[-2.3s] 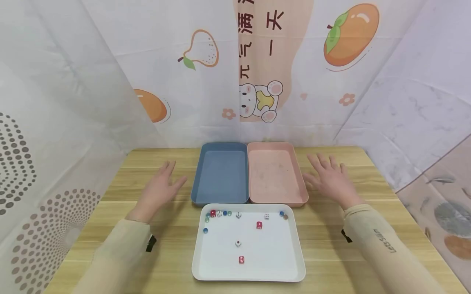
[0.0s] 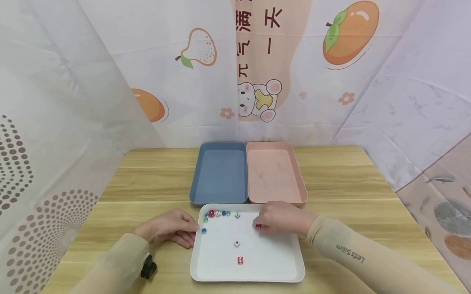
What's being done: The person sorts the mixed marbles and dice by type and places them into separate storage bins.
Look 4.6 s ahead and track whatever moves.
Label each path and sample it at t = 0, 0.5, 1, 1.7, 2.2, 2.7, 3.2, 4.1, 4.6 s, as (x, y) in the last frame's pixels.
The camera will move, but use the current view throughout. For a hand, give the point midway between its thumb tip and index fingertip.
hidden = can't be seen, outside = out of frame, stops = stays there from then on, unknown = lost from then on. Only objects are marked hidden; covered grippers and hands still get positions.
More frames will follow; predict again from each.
red die: (258, 226) (260, 225) (259, 221) (265, 192) (271, 181) stops
right hand: (260, 232) (260, 229) (261, 225) (266, 196) (271, 185) stops

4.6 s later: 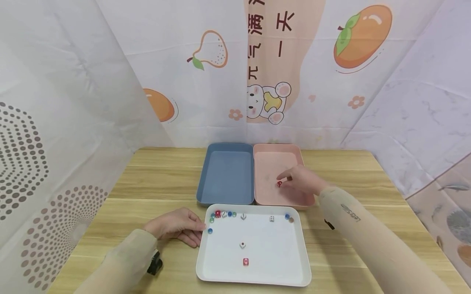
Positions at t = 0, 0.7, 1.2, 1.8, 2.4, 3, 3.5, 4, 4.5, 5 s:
red die: (246, 261) (246, 261) (246, 261) (246, 261) (246, 261) (249, 264) (257, 228) (280, 185) (286, 182) (285, 183)
right hand: (278, 185) (261, 206) (251, 232) (246, 254) (246, 266) (246, 269) (256, 234) (280, 189) (284, 184) (284, 184)

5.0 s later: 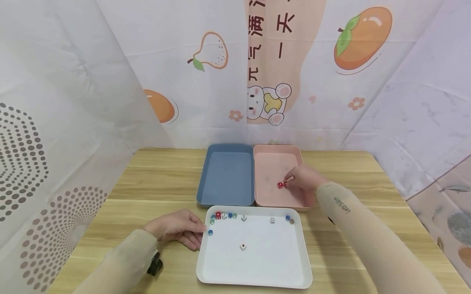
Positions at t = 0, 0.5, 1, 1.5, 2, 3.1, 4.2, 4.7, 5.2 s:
white die: (243, 247) (243, 247) (243, 247) (243, 247) (244, 247) (250, 217) (267, 191) stops
right hand: (285, 185) (269, 187) (247, 217) (240, 246) (240, 252) (249, 221) (267, 193) stops

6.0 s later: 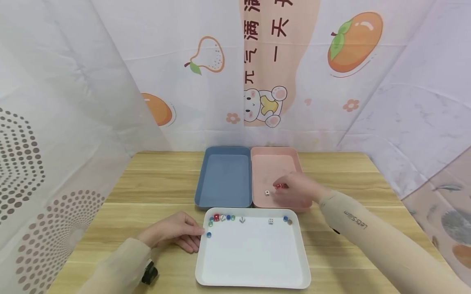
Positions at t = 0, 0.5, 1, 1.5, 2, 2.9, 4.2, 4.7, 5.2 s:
blue glass marble: (208, 235) (208, 235) (208, 235) (210, 233) hidden hidden (217, 232) (223, 212) (224, 194)
left hand: (200, 237) (197, 223) (209, 230) (205, 237) (207, 236) (207, 232) (214, 236) (220, 216) (222, 197)
right hand: (275, 192) (291, 208) (297, 218) (299, 234) stops

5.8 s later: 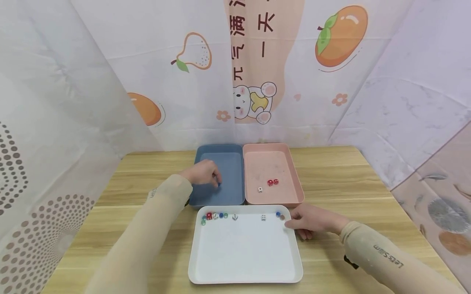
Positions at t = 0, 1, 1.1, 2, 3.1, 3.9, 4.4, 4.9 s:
blue glass marble: (219, 185) (215, 184) (215, 185) (241, 201) stops
left hand: (217, 186) (213, 187) (212, 188) (212, 197) (220, 217) (222, 222) (222, 223) (220, 216)

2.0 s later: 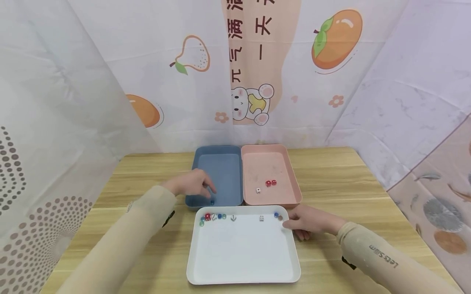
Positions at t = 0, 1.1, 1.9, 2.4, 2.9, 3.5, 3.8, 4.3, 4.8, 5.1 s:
green glass marble: (224, 216) (224, 216) (222, 217) (221, 218) (219, 212) (217, 197) (214, 183) (222, 173) (218, 171) (217, 173)
left hand: (210, 197) (218, 218) (221, 222) (220, 224) (219, 217) (215, 198) (212, 184) (221, 174) (218, 172) (217, 175)

